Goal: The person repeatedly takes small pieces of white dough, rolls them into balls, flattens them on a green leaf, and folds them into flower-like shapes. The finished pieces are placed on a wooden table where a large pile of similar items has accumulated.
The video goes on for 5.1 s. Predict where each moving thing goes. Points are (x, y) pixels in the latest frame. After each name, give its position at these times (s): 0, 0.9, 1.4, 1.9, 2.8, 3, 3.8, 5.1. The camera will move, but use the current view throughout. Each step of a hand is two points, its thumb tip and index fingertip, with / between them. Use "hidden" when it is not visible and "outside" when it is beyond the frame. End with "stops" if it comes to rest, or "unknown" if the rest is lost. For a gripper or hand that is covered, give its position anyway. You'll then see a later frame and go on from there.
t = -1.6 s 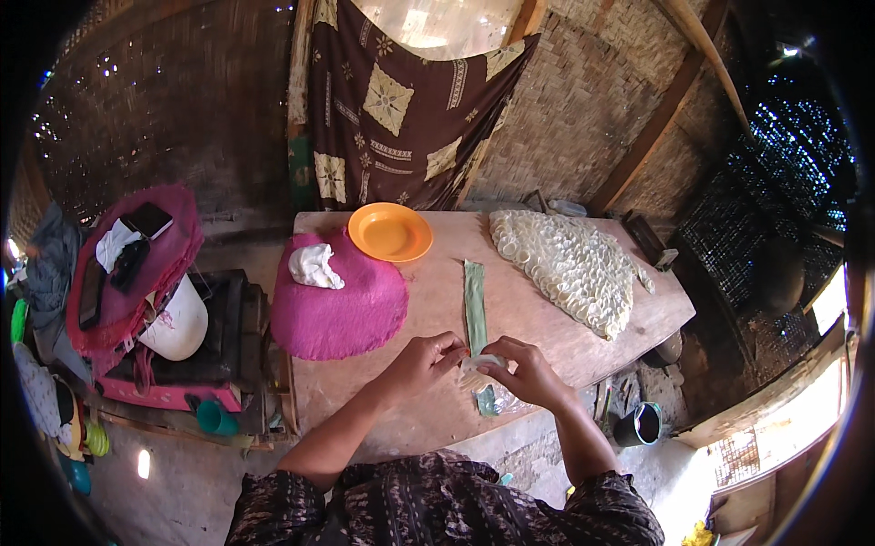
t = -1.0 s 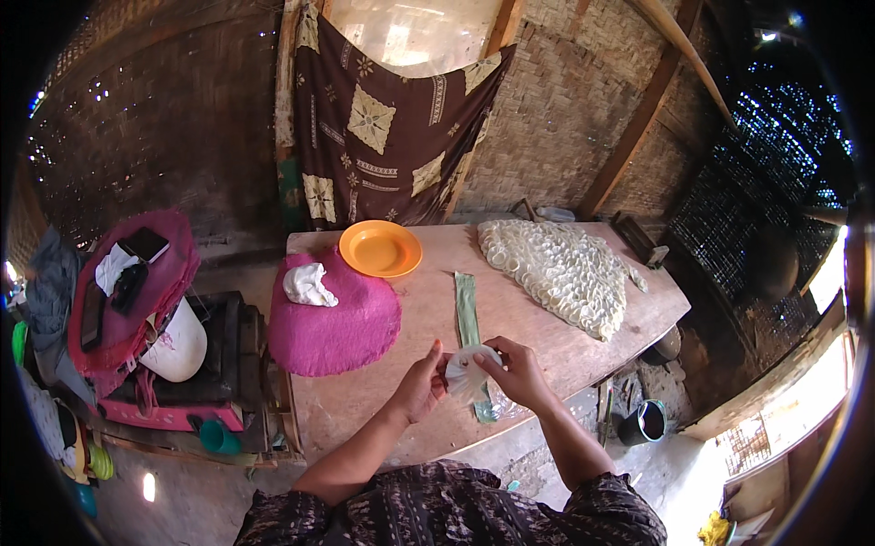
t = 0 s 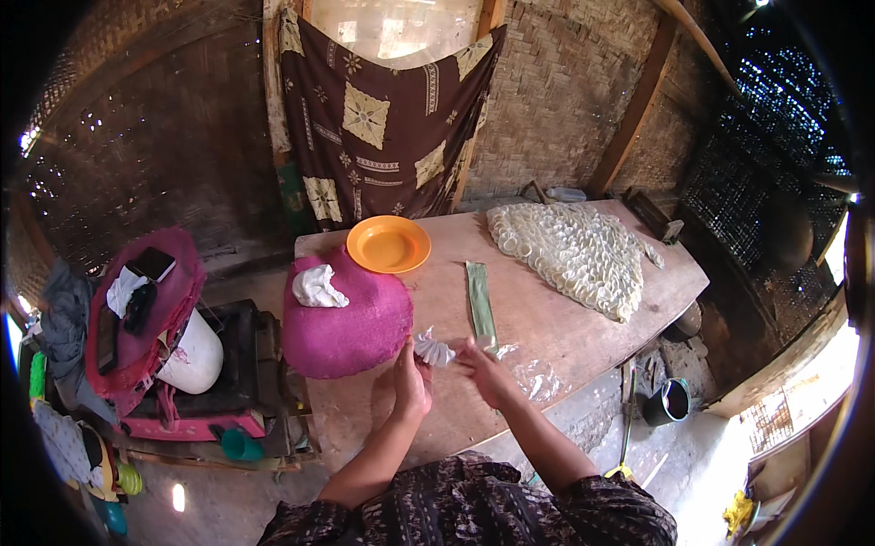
pleated white dough flower: (433, 351) (505, 366) (532, 357) (544, 339) (520, 328) (526, 325) (561, 329) (568, 326)
left hand: (408, 339)/(423, 336) (491, 348)/(497, 370) (514, 341)/(522, 344) (544, 346)/(540, 324) (515, 336)/(510, 330) (517, 330)/(512, 327) (488, 356)/(488, 338) (475, 326)/(491, 325)
right hand: (463, 347)/(456, 345) (516, 361)/(515, 350) (536, 341)/(533, 341) (558, 335)/(552, 322) (535, 329)/(529, 314) (541, 326)/(538, 305) (574, 324)/(573, 309) (638, 370)/(637, 372)

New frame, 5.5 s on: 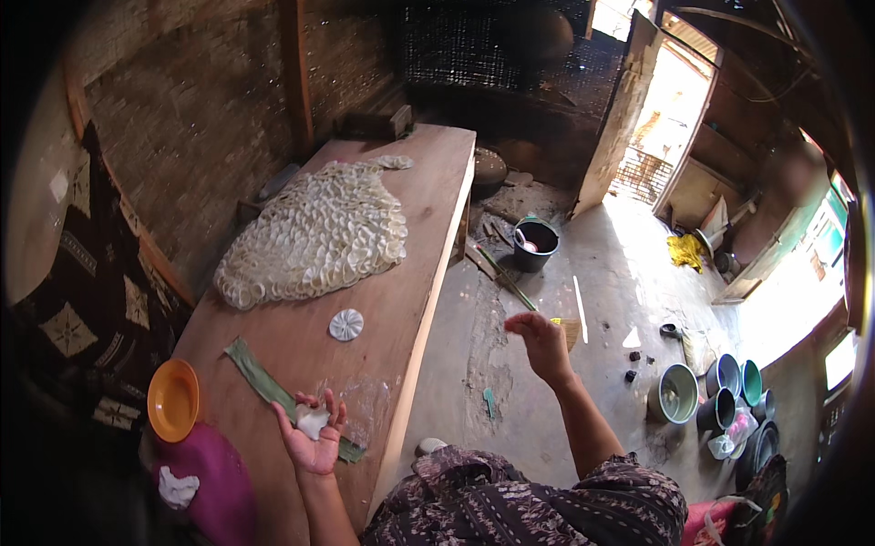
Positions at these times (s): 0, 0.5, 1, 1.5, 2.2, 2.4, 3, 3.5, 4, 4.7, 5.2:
small white dough lump: (312, 422) (311, 457) hidden hidden (294, 469) (293, 463) (319, 457) (320, 420) (317, 408) (268, 363) hidden
clear plastic sheet: (358, 409) (358, 409) (358, 409) (358, 409) (358, 409) (332, 420) (291, 462) (300, 427) (306, 440) (247, 376) (278, 447)
left hand: (274, 404)/(297, 400) (298, 434)/(295, 410) (277, 470)/(292, 415) (273, 481)/(287, 440) (252, 449)/(268, 422) (252, 442)/(266, 415) (273, 438)/(284, 417) (374, 452)/(359, 438) (391, 455)/(369, 441) (369, 447)/(349, 435) (276, 434)/(265, 431)
right hand: (516, 325)/(513, 326) (446, 360)/(439, 332) outside/(266, 536) outside/(235, 519) (330, 399)/(321, 389) (324, 397)/(323, 389) (320, 463)/(323, 453) (310, 422)/(319, 408) (328, 430)/(306, 395) (255, 378)/(251, 349) (286, 376)/(299, 368)

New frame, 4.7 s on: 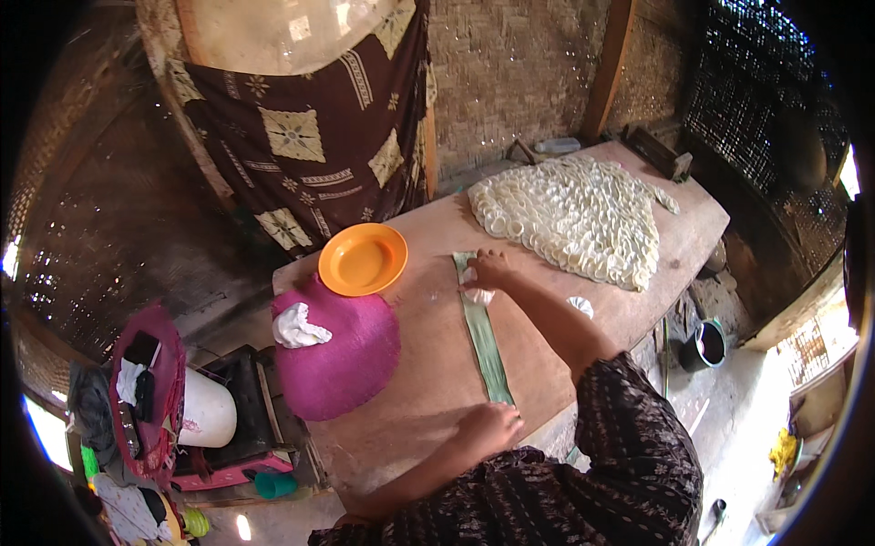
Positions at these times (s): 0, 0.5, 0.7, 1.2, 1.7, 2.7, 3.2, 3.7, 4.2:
pleated white dough flower: (580, 307) (580, 307) (580, 307) (580, 307) (580, 307) (580, 307) (580, 307) (574, 311) (551, 317)
small white dough lump: (479, 291) hidden hidden hidden hidden (457, 355) stops
clear plastic sheet: (458, 289) (455, 369) (452, 372) (444, 381) stops
thin white dough petal: hidden (520, 318) (479, 344) (427, 364) (424, 363) (437, 360) (496, 371) hidden hidden
left hand: (518, 419)/(507, 397) (451, 355)/(441, 345) (456, 346)/(453, 333) (424, 362)/(427, 359) (420, 366)/(421, 361) (430, 369)/(420, 352) (459, 381)/(464, 362) (476, 364)/(488, 354) (512, 325)/(511, 315)
right hand: (458, 294)/(468, 269) (505, 316)/(517, 317) (488, 321)/(487, 323) (461, 340)/(466, 331) (437, 355)/(435, 354) (465, 370)/(445, 364) (498, 380)/(497, 360) (585, 328)/(575, 310) (585, 326)/(560, 314)

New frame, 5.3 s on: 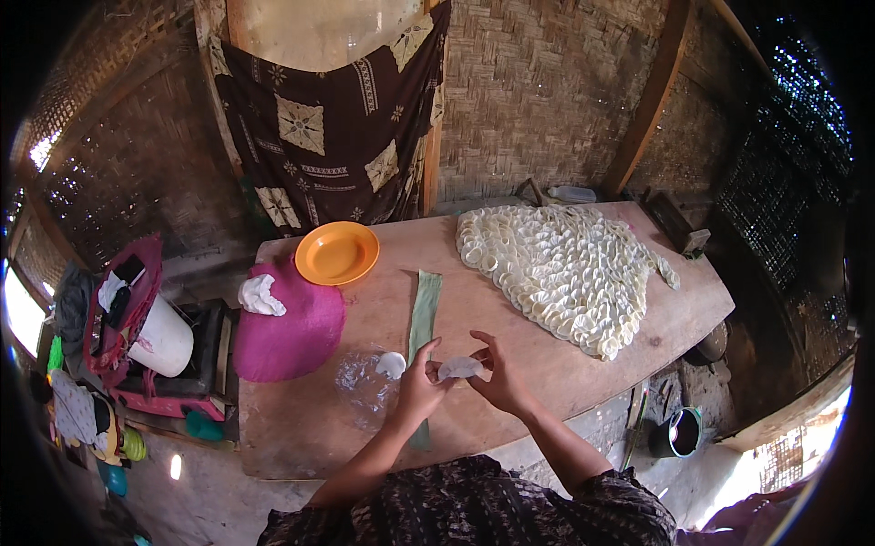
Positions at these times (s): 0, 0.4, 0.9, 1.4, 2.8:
pleated white dough flower: (461, 367) (458, 356) (464, 345) (661, 317) (550, 299)
left hand: (456, 378)/(436, 337) (449, 372)/(434, 331) (452, 365)/(437, 326) (324, 352)/(317, 334) (310, 367)/(304, 359)
right hand: (468, 375)/(473, 336) (463, 366)/(463, 329) (468, 360)/(468, 329) (659, 319)/(672, 313) (557, 308)/(554, 305)

